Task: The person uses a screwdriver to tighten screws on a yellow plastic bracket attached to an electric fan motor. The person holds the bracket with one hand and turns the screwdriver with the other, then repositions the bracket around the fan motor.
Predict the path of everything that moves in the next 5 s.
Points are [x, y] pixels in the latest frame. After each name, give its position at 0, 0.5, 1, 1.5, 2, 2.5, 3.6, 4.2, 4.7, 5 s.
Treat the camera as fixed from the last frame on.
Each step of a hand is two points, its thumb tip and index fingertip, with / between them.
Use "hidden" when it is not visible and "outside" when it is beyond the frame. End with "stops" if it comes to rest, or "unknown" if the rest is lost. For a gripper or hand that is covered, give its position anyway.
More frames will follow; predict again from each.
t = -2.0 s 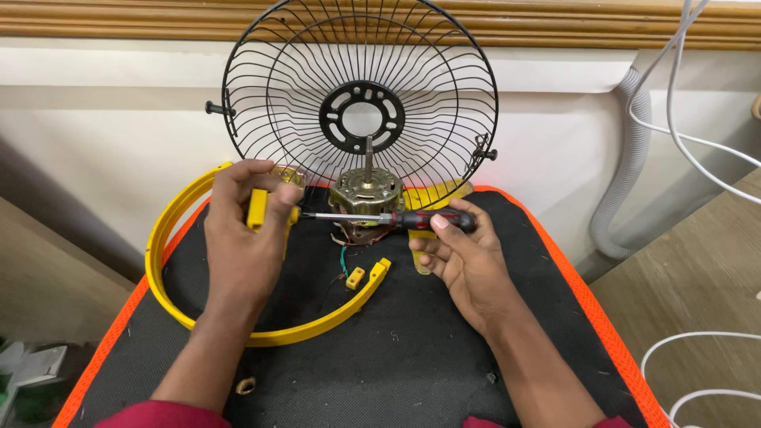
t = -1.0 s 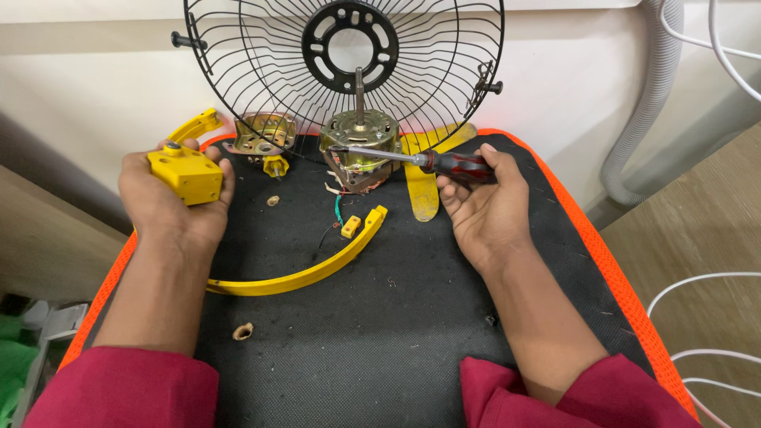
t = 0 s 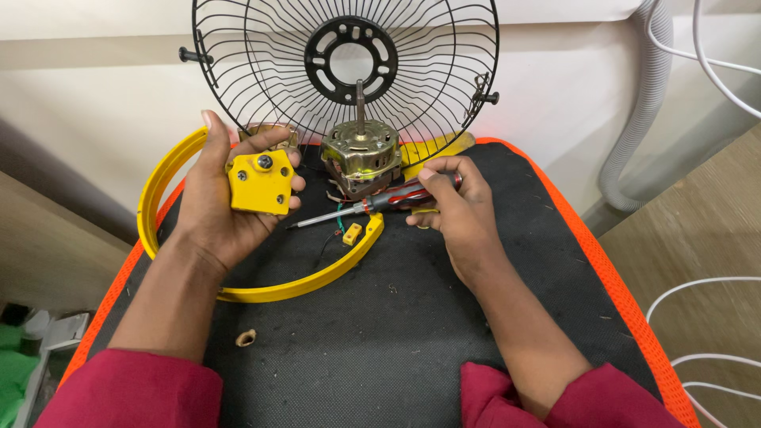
yellow plastic bracket block: [260, 183] [240, 188] [260, 188] [284, 206] [276, 200] [276, 207] [264, 209] [267, 208] [272, 211] [273, 212]
red and black screwdriver: [380, 201] [390, 180] [386, 193] [391, 175] [389, 175] [388, 185] stops
dark metal screw with spring: [265, 162] [278, 171] [290, 179] [301, 188] [292, 178] [296, 186] [280, 186] [283, 186] [290, 191] [291, 192]
left hand: [203, 113]/[285, 137] [221, 132]/[239, 147] [286, 168]/[280, 177] [282, 148]/[304, 172] [276, 141]/[294, 166] [295, 173]/[297, 175] [274, 171]/[280, 179] [276, 171]/[282, 181] [284, 176]/[289, 182] [283, 175]/[291, 182]
right hand: [426, 171]/[426, 171] [461, 166]/[453, 164] [452, 167]/[447, 167] [467, 153]/[460, 160] [463, 155]/[455, 162] [460, 169]/[454, 161] [436, 169]/[437, 166] [441, 166]/[436, 173] [446, 138]/[436, 167] [445, 159]/[440, 166]

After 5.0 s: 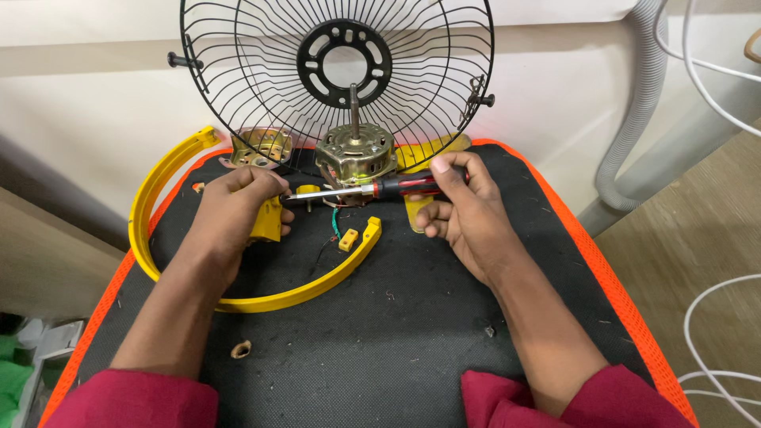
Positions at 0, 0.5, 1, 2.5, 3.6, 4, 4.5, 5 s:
left hand: [277, 181]/[285, 188] [279, 182]/[284, 187] [284, 175]/[286, 191] [276, 163]/[284, 187] [276, 161]/[282, 185] [273, 161]/[281, 185] [269, 161]/[277, 183] [280, 170]/[283, 190]
right hand: [441, 163]/[436, 171] [441, 148]/[437, 172] [439, 172]/[444, 162] [452, 155]/[427, 178] [442, 164]/[437, 175] [438, 165]/[435, 177] [436, 166]/[436, 170] [449, 181]/[444, 174]

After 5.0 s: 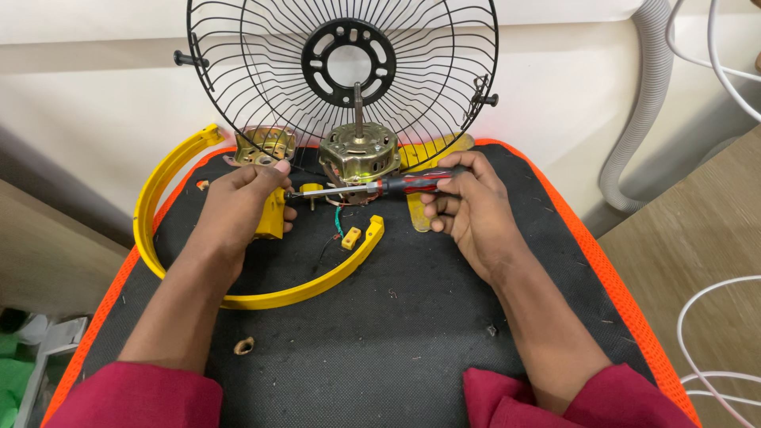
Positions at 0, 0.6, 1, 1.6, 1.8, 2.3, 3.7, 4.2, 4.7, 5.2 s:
left hand: [285, 168]/[287, 188] [285, 168]/[289, 187] [284, 166]/[289, 187] [284, 168]/[288, 188] [284, 167]/[286, 188] [285, 166]/[288, 188] [279, 164]/[286, 186] [282, 167]/[286, 186] [266, 160]/[282, 179] [278, 168]/[286, 185]
right hand: [453, 180]/[448, 173] [449, 150]/[442, 175] [451, 152]/[443, 179] [454, 173]/[445, 169] [447, 176]/[445, 171] [454, 152]/[441, 176] [444, 165]/[438, 178] [441, 167]/[440, 175] [448, 178]/[447, 178] [433, 169]/[443, 166]

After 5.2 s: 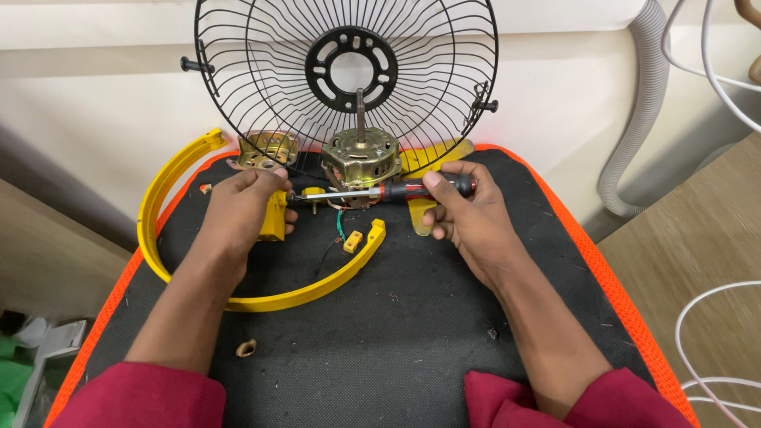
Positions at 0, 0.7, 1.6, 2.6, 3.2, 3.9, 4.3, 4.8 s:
right hand: [435, 175]/[445, 172] [444, 167]/[439, 173] [446, 180]/[449, 174] [441, 179]/[445, 176] [444, 170]/[438, 177] [438, 163]/[437, 183] [437, 169]/[433, 190] [446, 179]/[449, 171]

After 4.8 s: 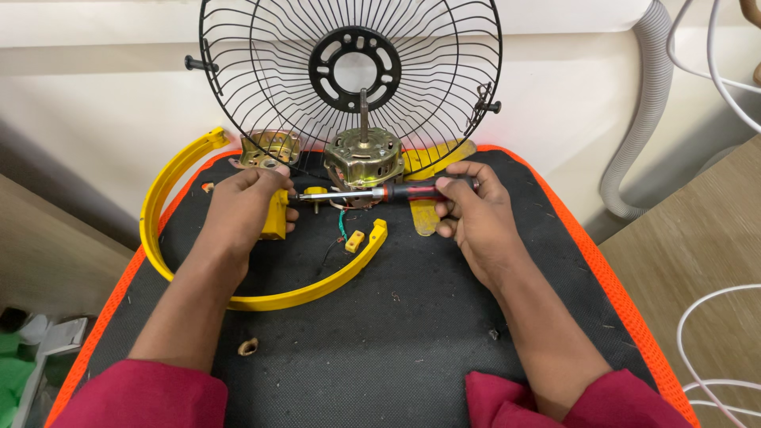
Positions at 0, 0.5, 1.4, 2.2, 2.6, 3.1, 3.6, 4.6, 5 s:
yellow plastic bracket block: [276, 214] [275, 214] [271, 213] [277, 217] [282, 220] [304, 227] [309, 226] stops
red and black screwdriver: [388, 191] [387, 190] [383, 192] [386, 209] [374, 218] [405, 222] stops
dark metal screw with spring: [296, 196] [296, 195] [289, 193] [297, 202] [305, 207] [332, 223] stops
left hand: [282, 173]/[291, 186] [283, 172]/[291, 187] [274, 167]/[284, 185] [289, 174]/[293, 192] [299, 175]/[303, 198] [333, 192]/[336, 205] [335, 190]/[338, 201] stops
right hand: [446, 178]/[449, 171] [445, 192]/[451, 172] [434, 174]/[439, 174] [428, 183]/[427, 191] [390, 212]/[393, 211] [332, 237]/[341, 231] [333, 232]/[337, 228] [329, 242]/[345, 228] [331, 235]/[342, 229]

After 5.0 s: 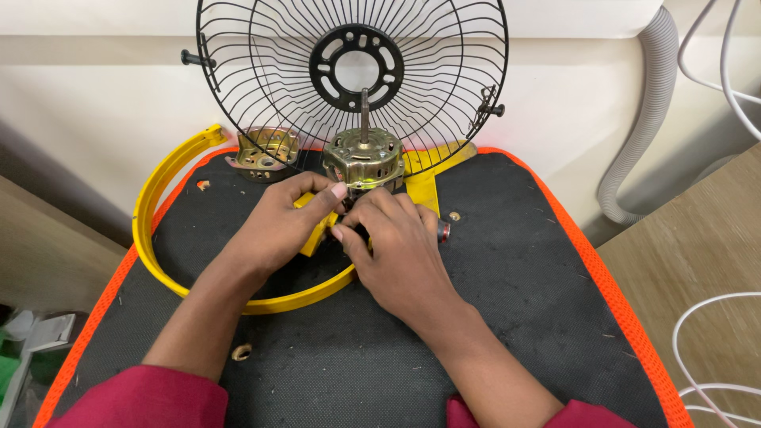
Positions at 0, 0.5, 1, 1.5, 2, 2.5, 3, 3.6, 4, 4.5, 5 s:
yellow plastic bracket block: [314, 224] [299, 212] [290, 209] [251, 193] [250, 191] [257, 187] [273, 199] [296, 193] [298, 200] [287, 199] [290, 206]
red and black screwdriver: [410, 224] [410, 224] [410, 224] [377, 218] [376, 218] [409, 198] [415, 200] [402, 185] [400, 183] [395, 185] [391, 193]
dark metal screw with spring: [339, 224] [337, 239] [342, 246] stops
left hand: [343, 188]/[342, 200] [313, 168]/[321, 186] [295, 157]/[310, 177] [239, 130]/[277, 150] [239, 133]/[268, 157] [249, 145]/[260, 153] [276, 151]/[267, 161] [287, 143]/[308, 168] [297, 151]/[311, 173] [300, 161]/[301, 179] [303, 168]/[305, 179]
right hand: [334, 235]/[345, 229] [336, 253]/[345, 245] [352, 231]/[357, 225] [396, 224]/[398, 213] [400, 235]/[395, 214] [445, 174]/[460, 170] [456, 185]/[479, 163] [475, 171]/[473, 163] [452, 176]/[468, 161] [453, 174]/[465, 158] [448, 188]/[458, 175]

